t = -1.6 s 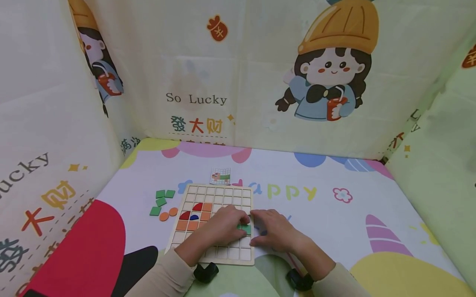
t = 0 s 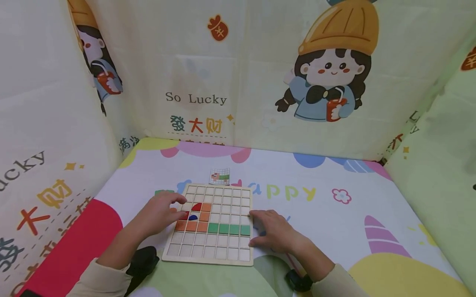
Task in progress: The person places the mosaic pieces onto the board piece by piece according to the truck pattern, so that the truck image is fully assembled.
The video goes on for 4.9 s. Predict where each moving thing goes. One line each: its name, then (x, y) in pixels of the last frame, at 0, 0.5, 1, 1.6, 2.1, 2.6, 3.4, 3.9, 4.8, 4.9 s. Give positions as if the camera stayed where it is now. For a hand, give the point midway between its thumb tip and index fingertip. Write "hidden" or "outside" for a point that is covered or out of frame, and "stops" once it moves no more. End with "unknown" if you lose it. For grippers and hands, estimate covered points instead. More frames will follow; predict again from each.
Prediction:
green square tile: (154, 211) (154, 211) (155, 211) (155, 212) (154, 212) (164, 207) (208, 208) (223, 214) (239, 218) (240, 219)
left hand: (184, 212) (152, 214) (149, 214) (149, 217) (148, 217) (160, 214) (205, 211) (221, 216) (237, 220) (238, 220)

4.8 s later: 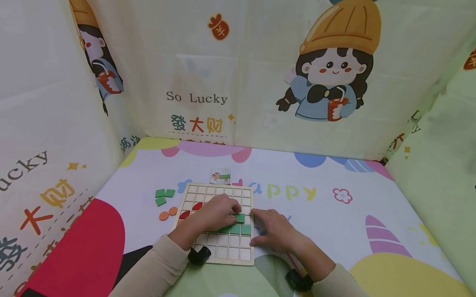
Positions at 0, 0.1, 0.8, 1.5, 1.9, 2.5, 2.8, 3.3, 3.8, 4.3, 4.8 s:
left hand: (238, 219) (239, 219) (244, 220) (245, 220) (235, 212) (200, 205) (186, 204) (169, 204) (160, 205) stops

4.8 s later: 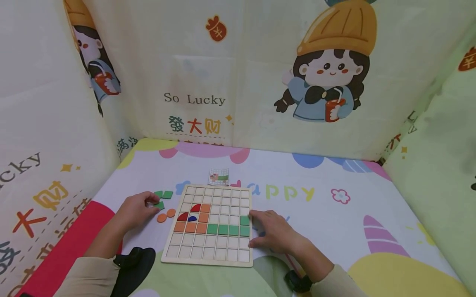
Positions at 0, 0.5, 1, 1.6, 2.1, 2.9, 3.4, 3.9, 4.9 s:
green square tile: (159, 205) (159, 205) (166, 201) (197, 205) (217, 212) (232, 218) stops
left hand: (156, 209) (156, 209) (164, 205) (196, 207) (217, 215) (234, 220) stops

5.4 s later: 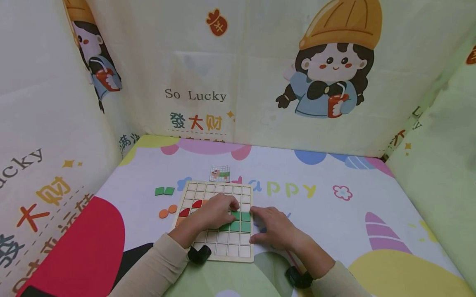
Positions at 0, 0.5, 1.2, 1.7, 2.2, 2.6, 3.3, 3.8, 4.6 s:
green square tile: (170, 191) (170, 191) (170, 191) (170, 191) (170, 191) (169, 190) (173, 193) (175, 196) (182, 193)
left hand: (238, 216) (238, 216) (209, 196) (181, 192) (170, 191) (169, 192) (172, 196) (173, 198) (181, 197)

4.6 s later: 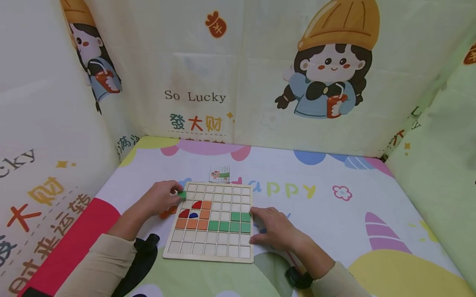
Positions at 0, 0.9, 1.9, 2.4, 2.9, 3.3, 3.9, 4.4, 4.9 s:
green square tile: (182, 195) (212, 206) (225, 216) stops
left hand: (181, 198) (211, 209) (225, 218) (225, 218) (226, 218) (224, 214) (202, 206) (179, 204) (166, 202)

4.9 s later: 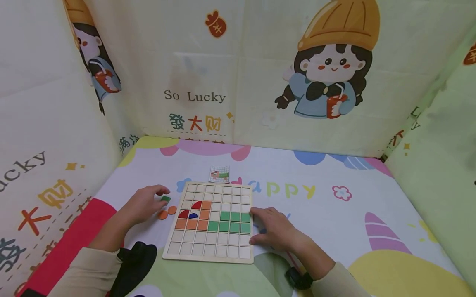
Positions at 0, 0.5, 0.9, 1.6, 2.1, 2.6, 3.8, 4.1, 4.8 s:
green square tile: (165, 199) (166, 200) (166, 200) (166, 199) (168, 197) (184, 197) (211, 212) (213, 214) (215, 216)
left hand: (165, 202) (163, 205) (162, 206) (162, 205) (165, 203) (181, 203) (210, 214) (211, 216) (214, 217)

